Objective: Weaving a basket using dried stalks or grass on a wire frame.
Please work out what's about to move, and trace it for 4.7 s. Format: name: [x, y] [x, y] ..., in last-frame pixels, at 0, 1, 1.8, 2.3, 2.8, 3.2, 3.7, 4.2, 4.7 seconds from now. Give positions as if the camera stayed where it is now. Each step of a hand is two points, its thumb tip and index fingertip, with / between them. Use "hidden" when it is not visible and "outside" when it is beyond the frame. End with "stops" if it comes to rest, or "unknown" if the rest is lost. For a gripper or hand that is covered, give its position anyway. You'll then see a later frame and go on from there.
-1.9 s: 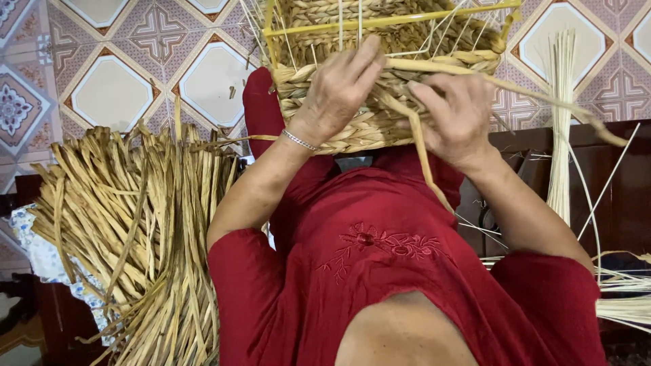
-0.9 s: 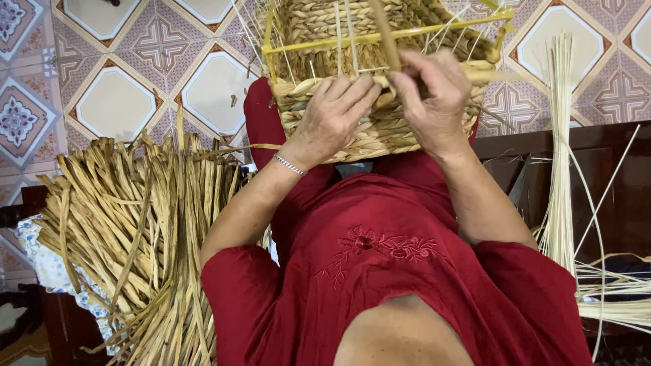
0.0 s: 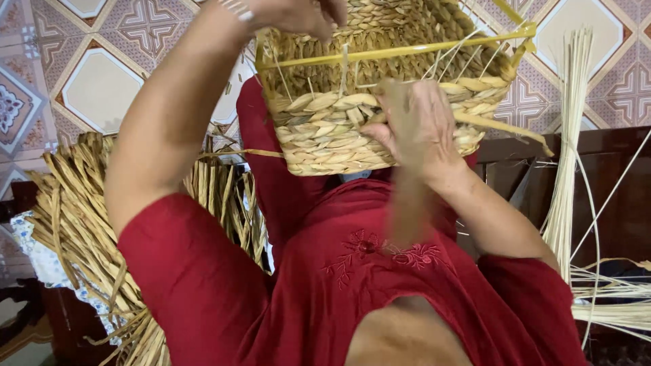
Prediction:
dried weaving stalk: [493, 125] [490, 123] [499, 123] [502, 121] [493, 116] [483, 113] [489, 116] [482, 121] [442, 125]
dried weaving stalk: [407, 168] [306, 101] [335, 90] [355, 82] [371, 83] [403, 26] [391, 27] [407, 19] [458, 32]
left hand: [332, 38]/[335, 26] [349, 63]/[352, 48] unknown
right hand: [360, 137]/[381, 91] [393, 117]/[394, 96] [392, 105]/[397, 81] [388, 102]/[408, 83] [381, 102]/[393, 91] [377, 110]/[377, 92] [383, 113]/[395, 95] [383, 117]/[370, 99] [465, 91]/[458, 85]

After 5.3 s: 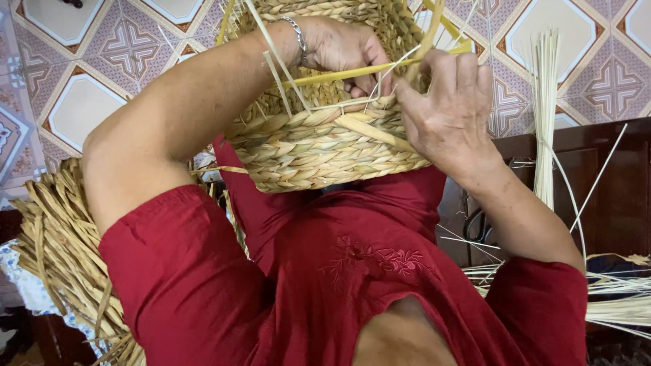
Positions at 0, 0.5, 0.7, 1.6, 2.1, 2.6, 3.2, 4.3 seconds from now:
woven basket on yellow wire frame: [341, 100] [337, 93] [337, 101] [332, 97] [334, 88] [330, 85] [325, 80] [340, 81]
dried weaving stalk: [392, 139] [392, 139] [392, 139] [424, 157] [434, 154] [432, 151] [430, 137] [469, 160]
dried weaving stalk: [429, 36] [416, 19] [370, 40] [423, 20] [421, 17] [357, 56] hidden [483, 88]
left hand: [370, 94]/[386, 95] outside [207, 79]/[217, 75] [360, 94]/[376, 78] [359, 89]/[373, 68] [352, 85]/[365, 42] [361, 72]/[353, 67] [362, 71]/[366, 56]
right hand: [410, 97]/[405, 85] [402, 110]/[422, 107] [399, 113]/[413, 89] [410, 90]/[396, 61] [396, 101]/[410, 103] [376, 34]/[366, 29] [307, 74]/[294, 55] [391, 114]/[388, 101]

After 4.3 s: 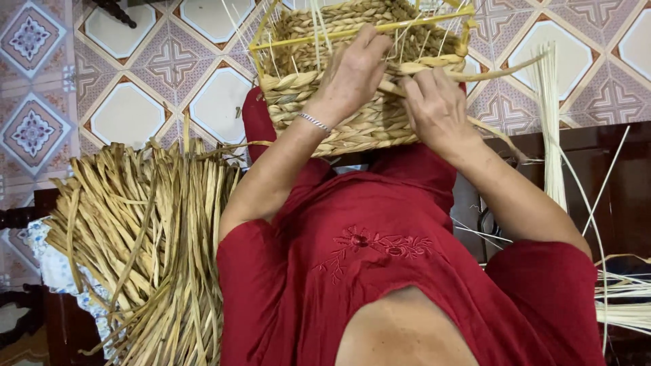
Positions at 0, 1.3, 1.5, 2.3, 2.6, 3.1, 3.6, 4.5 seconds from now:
woven basket on yellow wire frame: [361, 69] [358, 72] [356, 72] [351, 78] [351, 77] [346, 78] [344, 77] [351, 76]
dried weaving stalk: [478, 125] [410, 111] [406, 104] [536, 76] [535, 72] [426, 99] [426, 95] [440, 75]
dried weaving stalk: [488, 74] [498, 100] [499, 112] [422, 111] [431, 111] [405, 78] [415, 83] hidden
left hand: [379, 64]/[385, 49] [376, 58]/[371, 57] [377, 46]/[375, 34] [392, 97]/[391, 80] [392, 78]/[389, 71] [386, 61]/[386, 50] [383, 63]/[394, 57] [401, 101]/[413, 63]
right hand: [405, 99]/[404, 84] [402, 75]/[420, 73] [402, 88]/[418, 73] [418, 61]/[431, 62] [430, 61]/[442, 61] [420, 80]/[430, 82] [425, 116]/[442, 103] [423, 76]/[424, 69]

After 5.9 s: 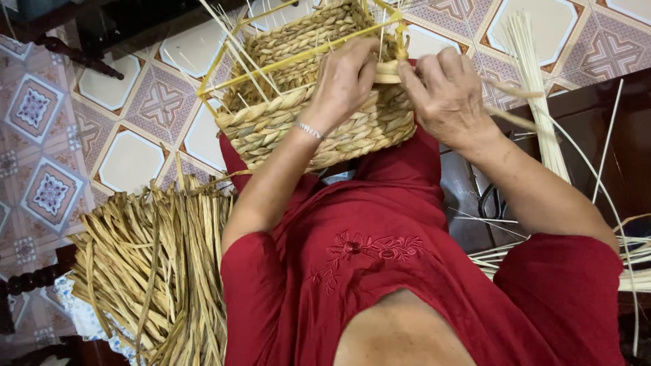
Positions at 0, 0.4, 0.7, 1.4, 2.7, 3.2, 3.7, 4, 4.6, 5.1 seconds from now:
dried weaving stalk: [493, 110] [526, 57] [513, 47] [495, 68] [413, 71] [394, 17] [396, 8] [380, 17] [385, 18] [382, 28]
dried weaving stalk: [498, 86] [510, 101] [412, 89] [409, 79] [420, 93] [472, 51] [430, 103] [426, 98] [417, 108] [417, 108]
left hand: [368, 59]/[376, 47] [373, 72]/[389, 53] [392, 91]/[381, 82] [379, 77]/[375, 74] [384, 74]/[391, 56] [380, 58]/[371, 38] [378, 63]/[376, 47] [384, 75]/[384, 61] [385, 98]/[393, 64] [349, 119]/[357, 106]
right hand: [411, 78]/[404, 62] [397, 74]/[418, 64] [394, 56]/[404, 53] [405, 56]/[421, 47] [426, 91]/[423, 81] [453, 27]/[445, 21] [398, 47]/[398, 36] [396, 47]/[399, 36] [415, 33]/[433, 28] [410, 45]/[405, 35]

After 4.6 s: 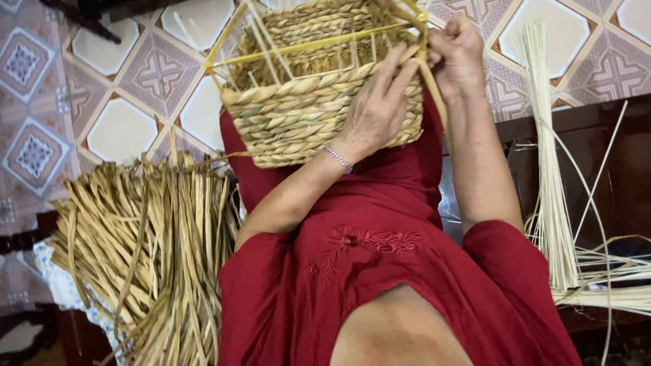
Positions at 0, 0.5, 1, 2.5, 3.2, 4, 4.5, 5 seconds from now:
woven basket on yellow wire frame: [323, 76] [322, 81] [319, 82] [318, 83] [312, 85] [315, 79] stops
dried weaving stalk: [402, 14] [399, 23] [411, 40] [380, 82] [390, 121] [398, 120] [389, 116] [388, 109]
dried weaving stalk: [435, 97] [435, 97] [435, 97] [477, 84] [435, 14] outside outside outside
left hand: [397, 96]/[410, 61] [359, 113]/[369, 101] [354, 115]/[365, 106] [393, 84]/[397, 74] [397, 107]/[405, 86] [400, 52]/[392, 52] [396, 59]/[395, 45] [390, 55]/[391, 30]
right hand: [431, 32]/[449, 29] [425, 44]/[421, 33] [430, 49]/[426, 36] [422, 78]/[430, 63] [411, 39]/[424, 22] [416, 42]/[400, 45] [403, 56]/[408, 44] [414, 43]/[415, 29]

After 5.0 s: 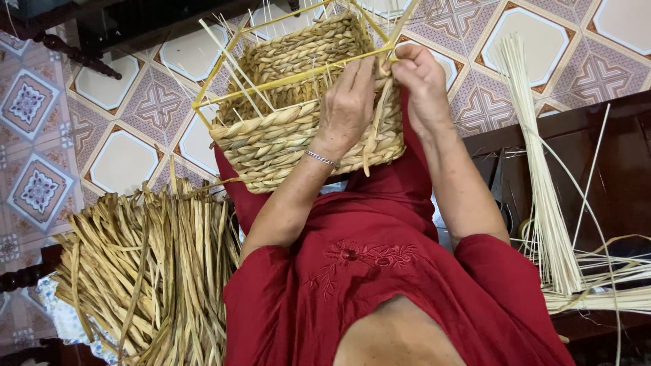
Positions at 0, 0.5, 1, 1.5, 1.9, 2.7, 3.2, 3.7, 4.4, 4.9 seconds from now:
woven basket on yellow wire frame: [303, 102] [302, 106] [306, 106] [308, 103] [307, 105] [312, 106] [312, 106] [314, 108] stops
dried weaving stalk: [374, 127] [379, 128] [386, 137] [356, 89] [354, 75] [354, 81] [354, 84] [370, 109] [377, 100] [364, 105]
dried weaving stalk: [404, 20] [398, 34] [393, 74] [438, 84] [406, 90] [395, 83] stops
left hand: [372, 77]/[371, 54] [377, 83]/[373, 79] [375, 119]/[377, 107] [371, 72]/[375, 69] [374, 68]/[375, 68] unknown
right hand: [394, 64]/[395, 51] [405, 73]/[413, 63] [401, 84]/[402, 84] [448, 89]/[448, 83] [406, 100]/[401, 97] [399, 107]/[387, 93] [398, 115]/[386, 99] [395, 114]/[384, 95] [390, 106]/[384, 99] [391, 112]/[381, 98]

